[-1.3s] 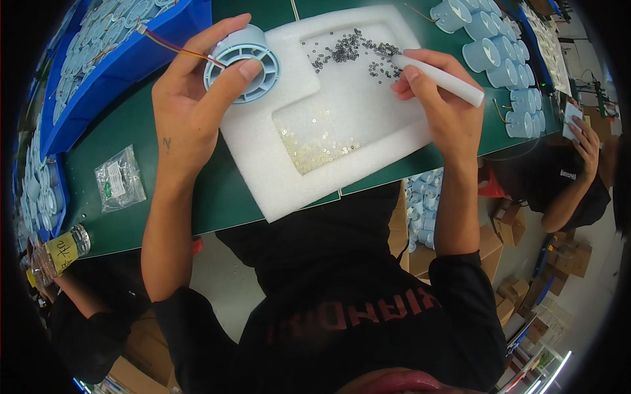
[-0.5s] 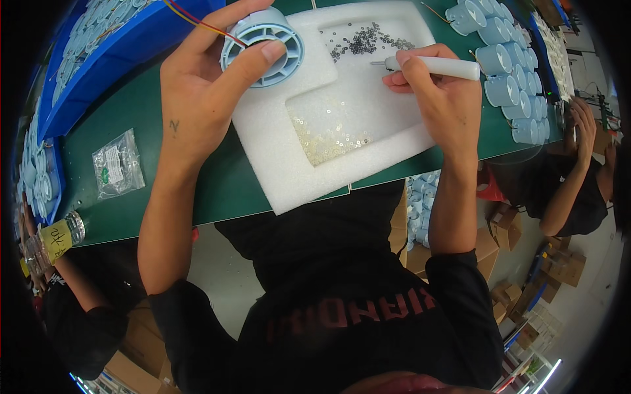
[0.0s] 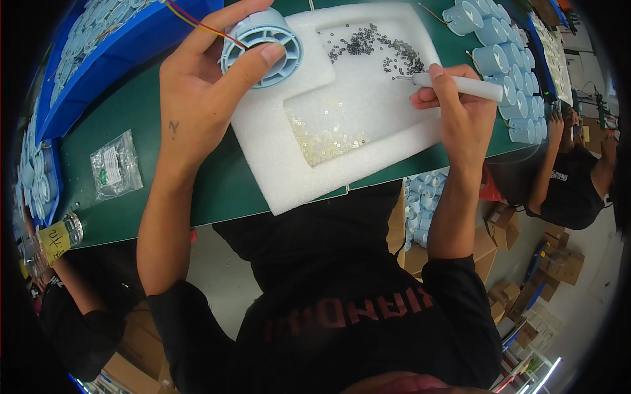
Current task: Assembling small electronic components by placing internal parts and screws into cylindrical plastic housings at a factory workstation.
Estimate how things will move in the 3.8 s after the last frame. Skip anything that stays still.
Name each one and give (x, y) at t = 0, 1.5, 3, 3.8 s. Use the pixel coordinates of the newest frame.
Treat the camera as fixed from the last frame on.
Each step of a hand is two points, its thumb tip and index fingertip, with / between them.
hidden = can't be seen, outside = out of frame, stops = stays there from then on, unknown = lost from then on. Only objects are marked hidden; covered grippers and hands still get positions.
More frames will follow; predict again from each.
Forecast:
white pen-shaped tool with metal tip: (456, 85) (334, 77) (470, 150) (476, 47)
light blue cylindrical housing with wires: (260, 49) (259, 27) hidden hidden
left hand: (263, 56)/(256, 9) (231, 24)/(246, 29) unknown
right hand: (434, 70)/(430, 79) (326, 82)/(324, 48) (452, 138)/(449, 123) (472, 50)/(477, 37)

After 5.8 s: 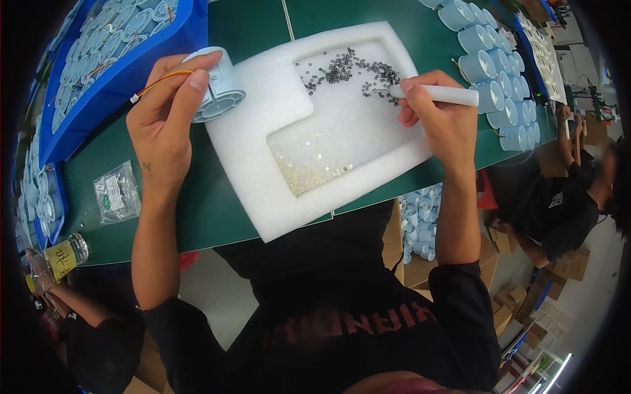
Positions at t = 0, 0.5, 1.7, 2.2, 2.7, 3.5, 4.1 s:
white pen-shaped tool with metal tip: (434, 94) (431, 93) (444, 97) (358, 135) (357, 133) (303, 128) (321, 120)
light blue cylindrical housing with wires: (215, 85) (219, 80) (243, 74) (261, 78) (260, 81) (271, 69) (206, 65)
left hand: (198, 80)/(213, 61) (204, 77)/(216, 58) (205, 78)/(207, 78) (204, 78)/(213, 85) (210, 78)/(216, 84) (231, 85)/(223, 81) (196, 92)/(170, 66)
right hand: (405, 85)/(403, 89) (402, 86)/(400, 88) (422, 92)/(426, 71) (347, 143)/(361, 118) (343, 143)/(356, 119) (289, 120)/(287, 96) (318, 119)/(308, 89)

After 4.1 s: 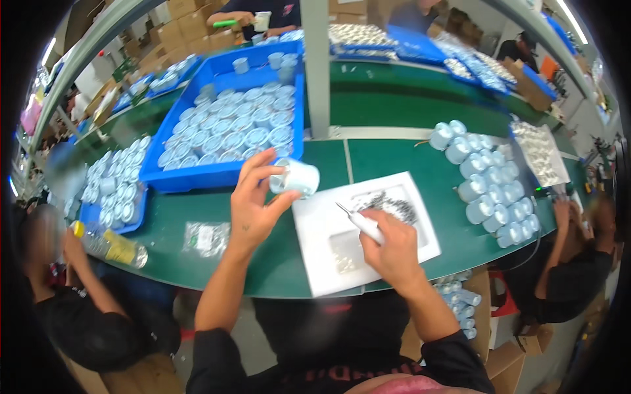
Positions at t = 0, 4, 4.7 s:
white pen-shaped tool with metal tip: (366, 226) (465, 210) (412, 215)
right hand: (364, 226)/(361, 207) (477, 230)/(475, 199) (401, 212)/(398, 201)

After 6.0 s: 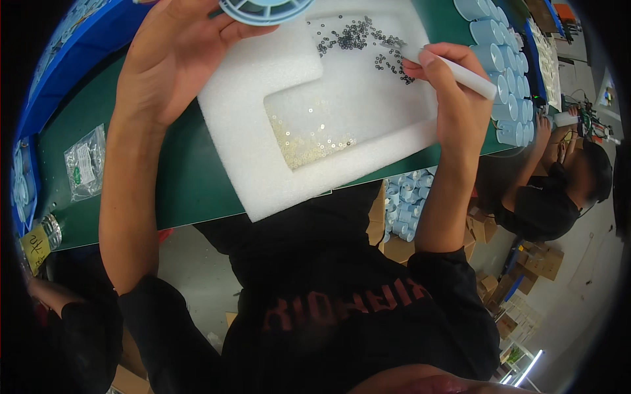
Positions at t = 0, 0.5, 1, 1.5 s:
white pen-shaped tool with metal tip: (451, 71) (441, 66) (425, 77) (388, 53)
light blue cylindrical housing with wires: (266, 6) outside outside outside
right hand: (427, 56)/(426, 47) (416, 55)/(416, 51) (416, 73)/(419, 52) (368, 53)/(380, 25)

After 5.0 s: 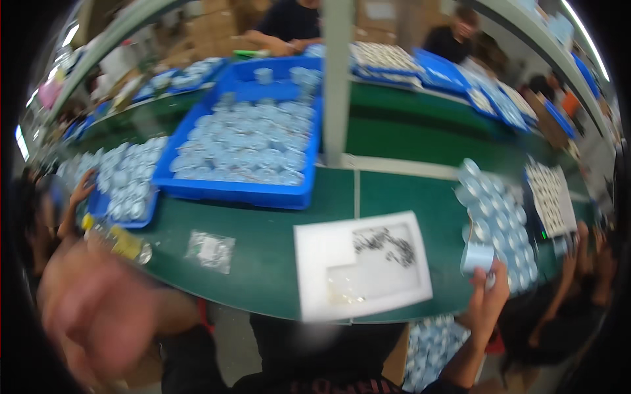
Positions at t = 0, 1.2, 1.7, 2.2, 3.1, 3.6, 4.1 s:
white pen-shaped tool with metal tip: (490, 279) (401, 265) (399, 266) (404, 256) (404, 250) (391, 257) (370, 247)
light blue cylindrical housing with wires: (477, 258) (325, 225) (335, 226) (336, 222) (337, 217) (344, 226) (342, 224)
left hand: (73, 337)/(52, 302) (325, 221)/(343, 209) (334, 208)/(346, 208) (333, 199)/(346, 203) (322, 206)/(331, 198) (333, 212)/(338, 220) (335, 217)/(338, 221)
right hand: (480, 270)/(484, 267) (378, 278)/(379, 269) (378, 277)/(379, 269) (380, 266)/(383, 258) (379, 258)/(384, 248) (379, 263)/(384, 245) (373, 253)/(376, 240)

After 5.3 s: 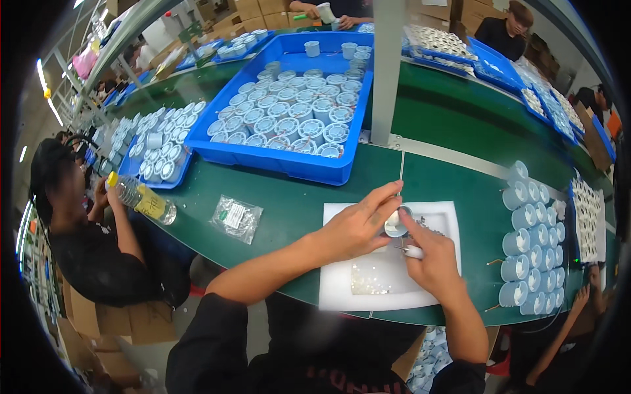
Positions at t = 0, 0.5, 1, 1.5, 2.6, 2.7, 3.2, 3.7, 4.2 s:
white pen-shaped tool with metal tip: (411, 251) (517, 220) (515, 240) (515, 230) (453, 210) (470, 217) (444, 255) (429, 259) (423, 263)
light blue cylindrical housing with wires: (396, 222) (326, 57) hidden hidden hidden hidden hidden hidden hidden
light blue cylindrical housing with wires: (516, 242) (513, 240) (511, 237) (509, 234) (391, 188) (387, 184) (381, 196) (375, 199) (378, 202)
left hand: (384, 239)/(399, 197) (336, 68)/(318, 48) (335, 74)/(326, 70) (341, 217)/(345, 215) (386, 196)/(387, 159) (376, 187)/(384, 162) (380, 184)/(380, 167) (376, 176)/(390, 175) (376, 180)/(391, 176)
right hand: (411, 251)/(401, 217) (509, 214)/(514, 197) (509, 250)/(524, 228) (505, 231)/(513, 221) (449, 210)/(456, 179) (482, 207)/(468, 176) (414, 260)/(411, 240) (399, 268)/(405, 258) (395, 268)/(404, 259)

